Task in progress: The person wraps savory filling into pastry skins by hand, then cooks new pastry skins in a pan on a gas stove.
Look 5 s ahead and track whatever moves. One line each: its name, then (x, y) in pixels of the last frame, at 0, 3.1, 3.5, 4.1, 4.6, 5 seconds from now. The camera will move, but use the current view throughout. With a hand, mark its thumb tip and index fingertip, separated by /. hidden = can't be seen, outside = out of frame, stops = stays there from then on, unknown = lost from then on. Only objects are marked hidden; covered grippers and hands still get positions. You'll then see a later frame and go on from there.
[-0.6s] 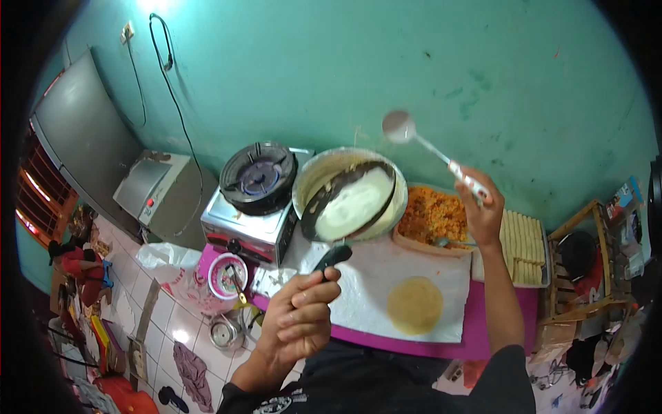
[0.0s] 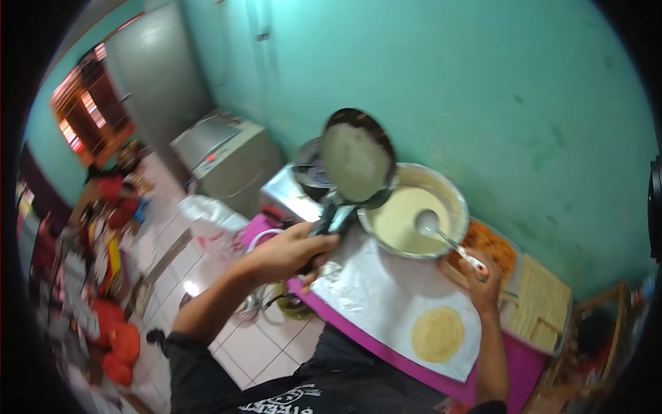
black frying pan: (357, 160) (328, 160) stops
ladle with white and orange handle: (450, 242) (422, 254) stops
round pastry skin: (438, 334) hidden (461, 331) (432, 320) stops

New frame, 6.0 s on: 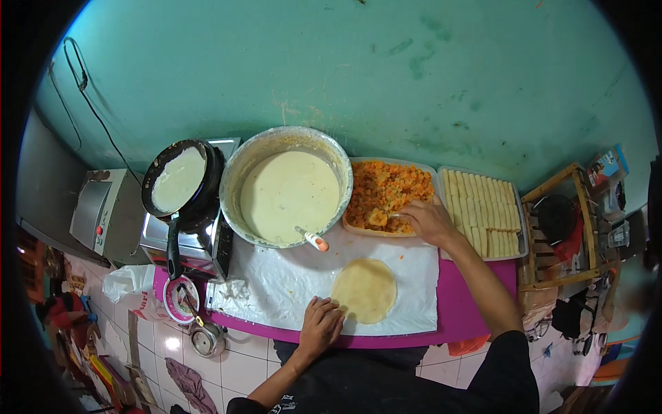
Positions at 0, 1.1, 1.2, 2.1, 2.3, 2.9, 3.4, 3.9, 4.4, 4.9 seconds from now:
metal spoon: (392, 216) (382, 294) (380, 294) (404, 219) (399, 225) (378, 291) (425, 223) (426, 230) stops
left hand: (341, 319)/(341, 311) (377, 304)/(378, 296) (377, 305)/(376, 298) (359, 315)/(364, 304) (359, 314)/(365, 305) (362, 304)/(374, 293) (354, 305)/(359, 296) (349, 310)/(355, 300) (358, 307)/(359, 293) (361, 306)/(360, 292)
right hand: (408, 218)/(399, 217) (394, 297)/(393, 296) (396, 297)/(393, 296) (428, 219)/(417, 218) (416, 222)/(408, 221) (395, 289)/(392, 288) (437, 239)/(433, 235) (376, 306)/(374, 297) (372, 311)/(373, 295) (368, 307)/(368, 292)

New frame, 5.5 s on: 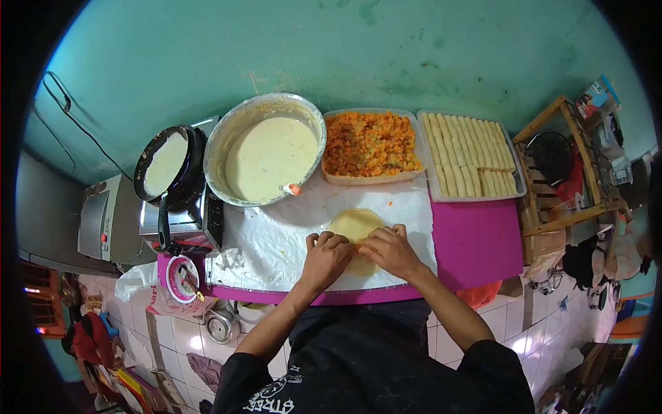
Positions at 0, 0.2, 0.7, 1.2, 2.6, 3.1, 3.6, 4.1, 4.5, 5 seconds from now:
left hand: (352, 257)/(353, 246) (352, 257)/(353, 246) (348, 255)/(349, 248) (350, 263)/(346, 241) (346, 259)/(343, 243) (347, 264)/(336, 238) (354, 271)/(340, 240) (364, 258)/(357, 241) (362, 259)/(357, 243) (360, 261)/(358, 244)
right hand: (364, 255)/(362, 243) (370, 257)/(369, 243) (359, 254)/(359, 248) (363, 260)/(360, 241) (366, 250)/(367, 235) (382, 227)/(390, 196) (387, 247)/(391, 223) (369, 275)/(379, 246) (375, 266)/(379, 240) (378, 256)/(377, 238)

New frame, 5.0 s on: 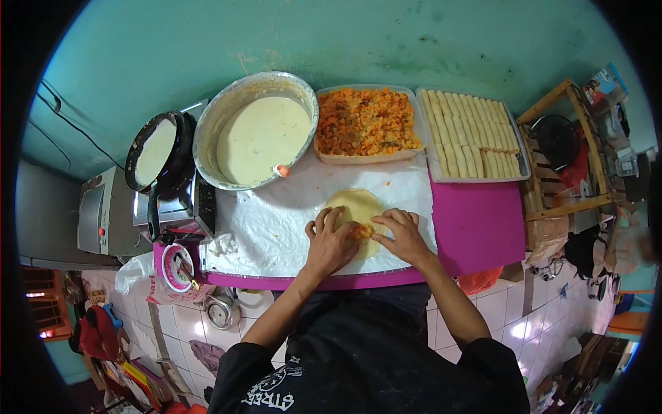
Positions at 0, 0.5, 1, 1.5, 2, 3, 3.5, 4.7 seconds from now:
left hand: (356, 245)/(354, 226) (351, 246)/(354, 224) (359, 243)/(359, 227) (356, 247)/(356, 225) (333, 256)/(332, 229) (344, 245)/(345, 229) (350, 242)/(337, 212) (348, 230)/(353, 216)
right hand: (375, 239)/(373, 220) (371, 244)/(365, 217) (375, 245)/(372, 224) (372, 247)/(370, 229) (350, 224)/(341, 211) (351, 217)/(348, 211) (341, 194)/(348, 181) (372, 234)/(376, 224)

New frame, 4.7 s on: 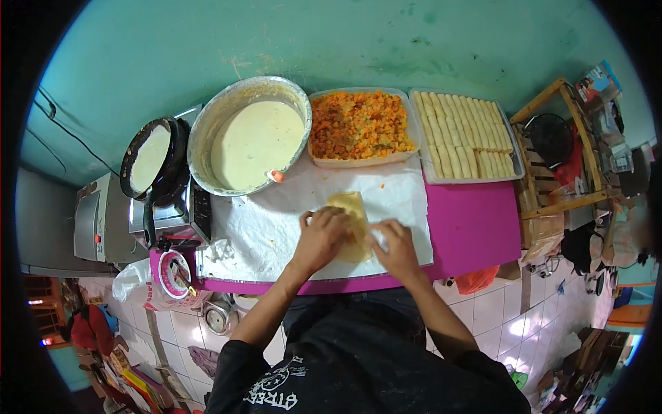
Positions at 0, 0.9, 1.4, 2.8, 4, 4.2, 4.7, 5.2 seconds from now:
round pastry skin: (350, 226) (348, 227) (346, 224) (345, 216) stops
left hand: (344, 233)/(348, 220) (340, 245)/(341, 233) (342, 246)/(341, 227) (331, 226)/(326, 223) (337, 233)/(335, 219) (338, 229)/(338, 218) (340, 233)/(338, 217) (338, 236)/(333, 215)
right hand: (368, 237)/(371, 227) (361, 238)/(355, 228) (360, 239)/(356, 223) (360, 229)/(358, 218) (359, 230)/(355, 218) (356, 228)/(352, 214) (355, 231)/(353, 216) (360, 233)/(359, 211)

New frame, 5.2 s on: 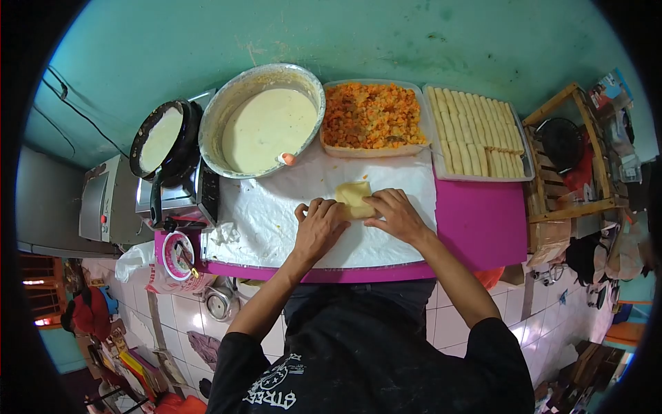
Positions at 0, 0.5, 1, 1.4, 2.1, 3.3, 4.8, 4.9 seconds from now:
round pastry skin: (355, 203) (358, 194) (359, 192) (356, 192) (351, 189) (355, 220) (498, 161) (494, 162)
left hand: (345, 225)/(341, 203) (357, 221)/(348, 190) (352, 210)/(348, 185) (348, 213)/(342, 185) (356, 227)/(349, 196) (342, 227)/(340, 207) (326, 247)/(326, 237) (324, 246)/(325, 236)
right hand: (367, 223)/(367, 201) (363, 222)/(362, 200) (376, 186)/(367, 176) (392, 190)/(379, 173) (360, 214)/(355, 195) (357, 233)/(355, 208) (493, 156)/(498, 163) (489, 158)/(494, 164)

